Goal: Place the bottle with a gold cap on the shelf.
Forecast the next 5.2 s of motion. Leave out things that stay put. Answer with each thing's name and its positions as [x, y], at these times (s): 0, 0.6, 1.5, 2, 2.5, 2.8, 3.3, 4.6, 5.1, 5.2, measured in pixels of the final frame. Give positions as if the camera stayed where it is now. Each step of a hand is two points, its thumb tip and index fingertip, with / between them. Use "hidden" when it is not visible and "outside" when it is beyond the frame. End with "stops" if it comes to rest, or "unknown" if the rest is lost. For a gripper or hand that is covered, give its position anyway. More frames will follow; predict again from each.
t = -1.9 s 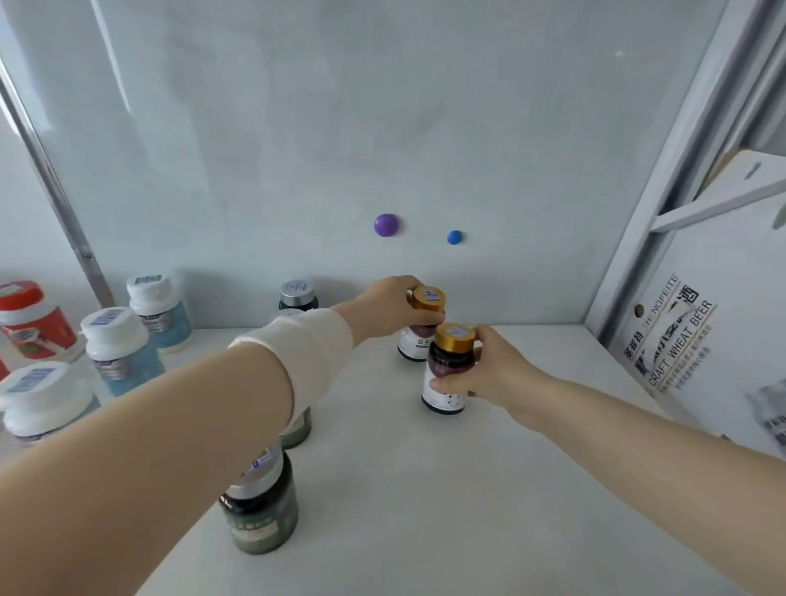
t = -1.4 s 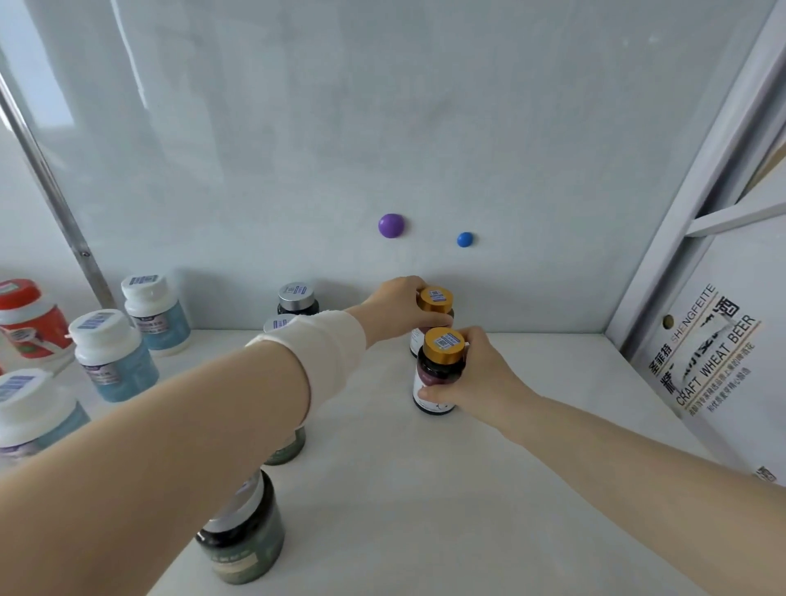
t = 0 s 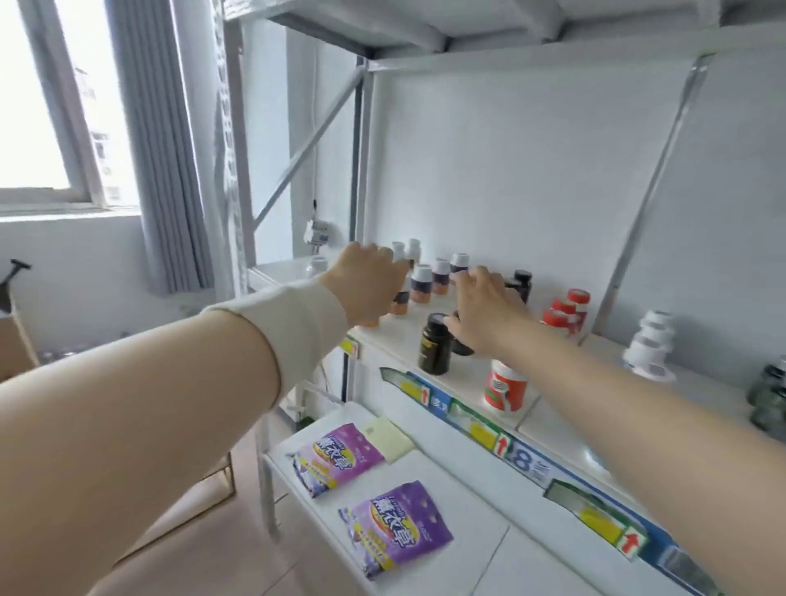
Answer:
dark bottle with gold cap: hidden hidden [171, 438] [171, 438] [165, 444] [161, 437] [113, 370] [237, 418] [591, 472] [691, 478]
dark bottle with gold cap: hidden hidden [187, 435] [187, 435] [182, 440] [181, 437] [163, 390] [256, 515] outside outside
left hand: [388, 286]/[396, 258] [148, 309]/[153, 294] [138, 376]/[133, 378] [160, 422]/[151, 432] [166, 436]/[158, 445] [162, 429]/[155, 440] [115, 368]/[110, 370] [239, 382]/[261, 401] [608, 422]/[658, 448] [739, 432]/[772, 456]
right hand: [441, 310]/[456, 277] [192, 318]/[194, 301] [166, 370]/[173, 367] [182, 423]/[189, 422] [180, 438]/[189, 433] [175, 436]/[190, 430] [148, 386]/[165, 390] [214, 485]/[271, 503] [627, 581]/[714, 591] outside

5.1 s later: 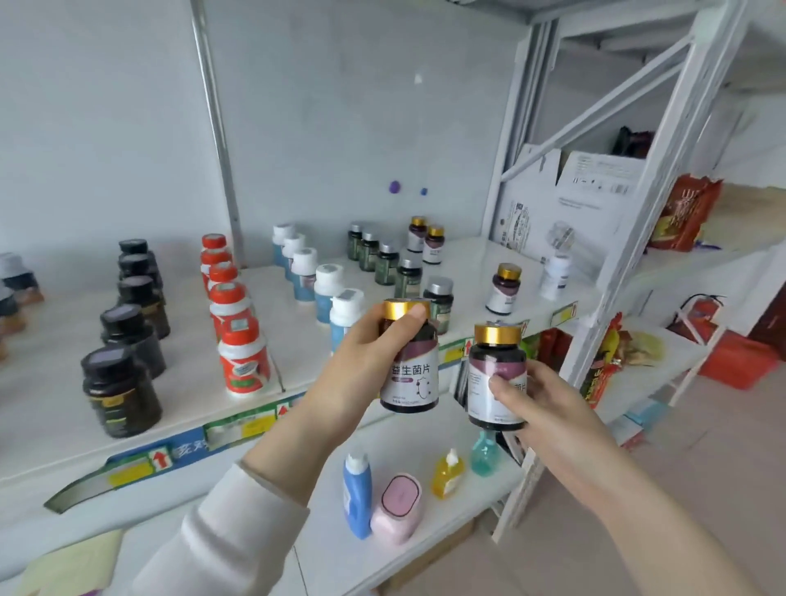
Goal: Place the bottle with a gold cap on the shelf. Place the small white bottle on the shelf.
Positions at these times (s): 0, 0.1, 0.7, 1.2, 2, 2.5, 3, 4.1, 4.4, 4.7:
dark bottle with gold cap: [408, 356] [429, 314] [483, 223] [452, 251] [448, 252] hidden hidden hidden hidden hidden
dark bottle with gold cap: [497, 376] [514, 326] [538, 223] [482, 258] [480, 261] [483, 272] stops
left hand: [422, 312]/[430, 308] [448, 270]/[449, 275] [501, 205]/[492, 199] [463, 243]/[450, 242] [460, 244]/[441, 235] [432, 237]/[423, 219] [44, 518]/[24, 443] unknown
right hand: [490, 387]/[481, 357] [509, 334]/[495, 315] [526, 232]/[524, 218] [471, 268]/[470, 255] [469, 266]/[464, 250] [471, 238]/[460, 223] [214, 413]/[174, 367] unknown

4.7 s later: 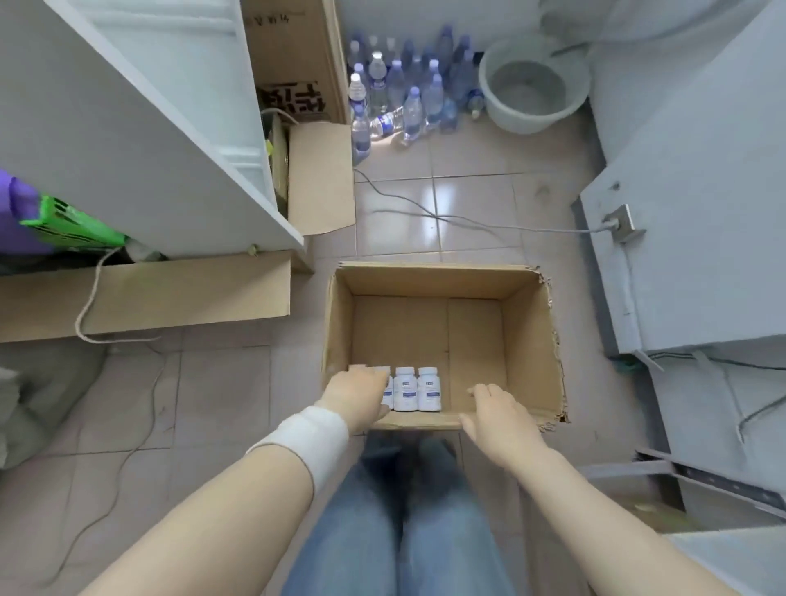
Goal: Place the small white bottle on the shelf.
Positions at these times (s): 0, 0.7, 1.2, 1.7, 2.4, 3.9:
small white bottle: [405, 390] [405, 393] [422, 315] [530, 382] hidden hidden
small white bottle: [429, 390] [432, 392] [480, 365] [575, 505] hidden hidden
left hand: [389, 398]/[385, 374] [415, 374]/[405, 365] [423, 298]/[418, 286] [566, 328]/[566, 333] unknown
right hand: [460, 410]/[469, 388] [423, 389]/[439, 384] [472, 356]/[489, 356] [564, 495]/[584, 483] unknown

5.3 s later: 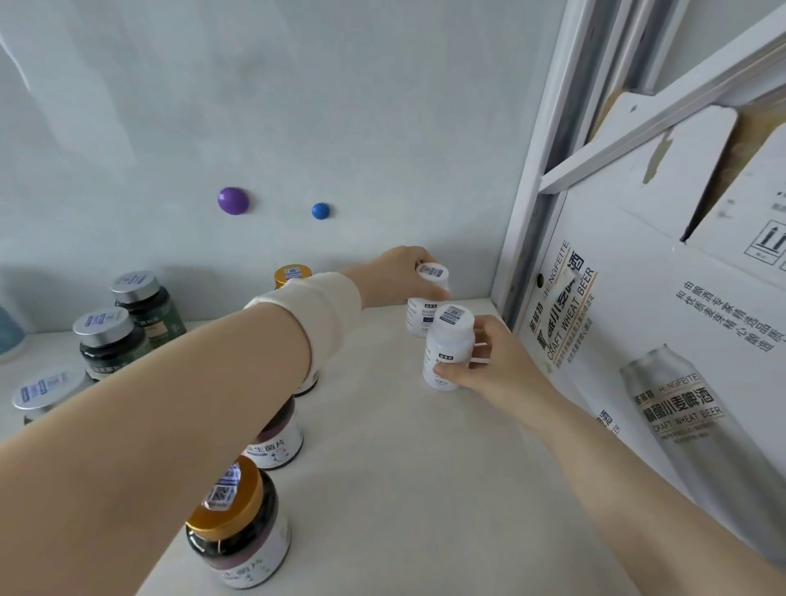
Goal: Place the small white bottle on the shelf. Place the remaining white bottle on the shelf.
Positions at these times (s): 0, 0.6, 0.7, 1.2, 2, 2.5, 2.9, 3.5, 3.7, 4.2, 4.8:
left hand: [448, 296]/[437, 277] [358, 290]/[352, 237] [278, 317]/[289, 261] unknown
right hand: [432, 367]/[452, 326] [430, 341]/[445, 272] [405, 370]/[416, 291] unknown

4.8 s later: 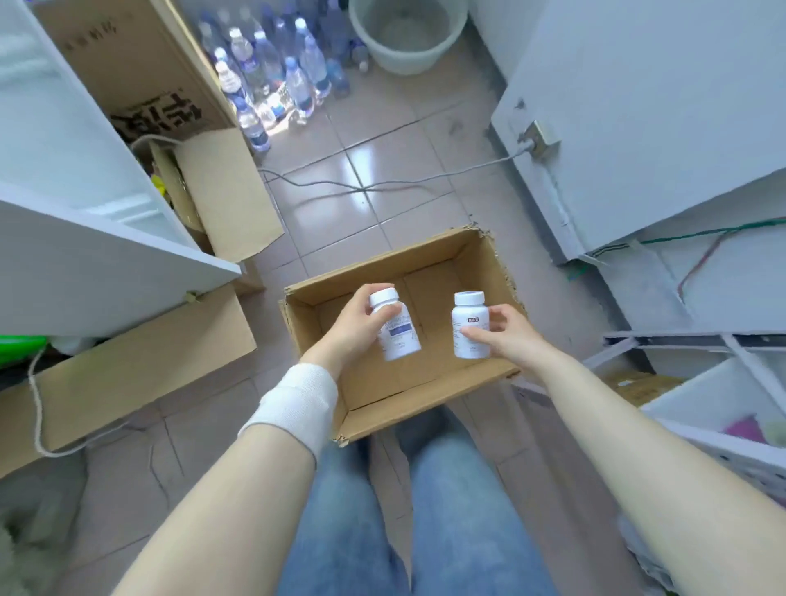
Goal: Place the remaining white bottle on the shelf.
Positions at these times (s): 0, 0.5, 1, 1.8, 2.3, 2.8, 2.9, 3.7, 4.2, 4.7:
small white bottle: [394, 324] [764, 580] hidden hidden hidden hidden hidden hidden hidden hidden
small white bottle: [470, 326] outside hidden hidden hidden hidden hidden hidden hidden hidden
left hand: [400, 303]/[397, 288] outside unknown
right hand: [458, 328]/[476, 311] outside unknown

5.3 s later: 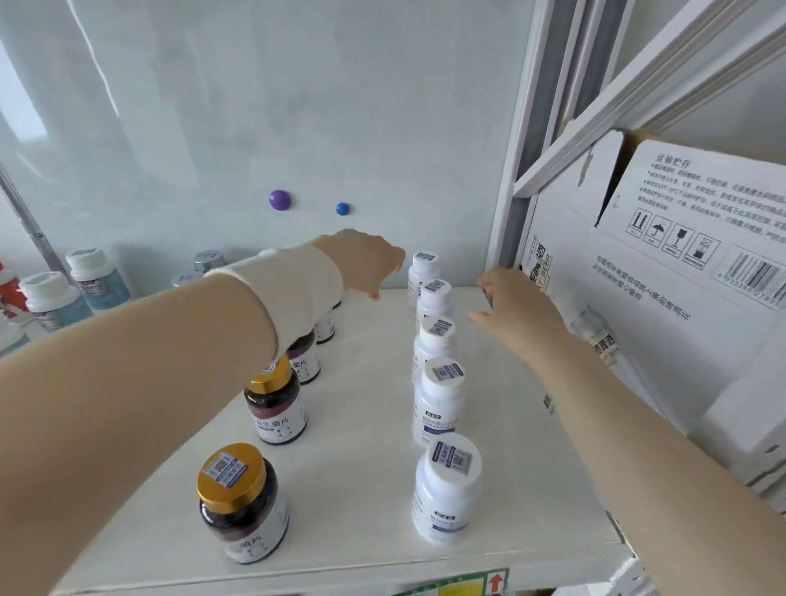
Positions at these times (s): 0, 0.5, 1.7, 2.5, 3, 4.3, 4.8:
dark bottle with gold cap: [302, 358] [302, 358] [302, 358] [302, 358] [287, 340] stops
small white bottle: [434, 301] [432, 306] [412, 313] stops
left hand: [379, 293]/[393, 260] [434, 272]/[423, 247] [396, 256]/[392, 231] [229, 321]/[246, 279] [291, 338]/[295, 301] [260, 307]/[268, 268] [303, 267]/[303, 237]
right hand: [469, 309]/[480, 278] [439, 300]/[450, 279] [433, 266]/[448, 247] [258, 369]/[276, 314] [252, 398]/[286, 351] [333, 327]/[351, 286] [329, 299]/[341, 265]

